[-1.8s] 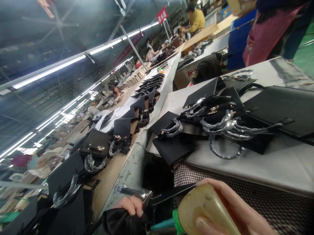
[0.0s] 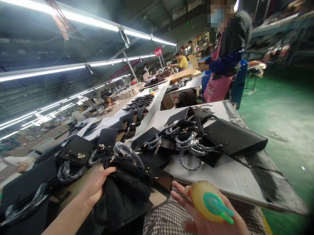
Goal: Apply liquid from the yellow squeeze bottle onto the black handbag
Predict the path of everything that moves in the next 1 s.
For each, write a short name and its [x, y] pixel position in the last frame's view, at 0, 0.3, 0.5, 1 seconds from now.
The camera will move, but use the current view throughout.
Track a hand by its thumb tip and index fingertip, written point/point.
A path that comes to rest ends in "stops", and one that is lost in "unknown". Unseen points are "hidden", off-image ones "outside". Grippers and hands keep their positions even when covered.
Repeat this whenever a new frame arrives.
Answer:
yellow squeeze bottle with green nozzle: [207, 200] [175, 198] [170, 196] [169, 180]
black handbag with plastic-wrapped handles: [129, 193] [135, 204] [136, 210] [137, 196]
right hand: [206, 187]/[183, 187] [180, 183]/[167, 186] [171, 179]/[167, 181] [168, 169]/[162, 171]

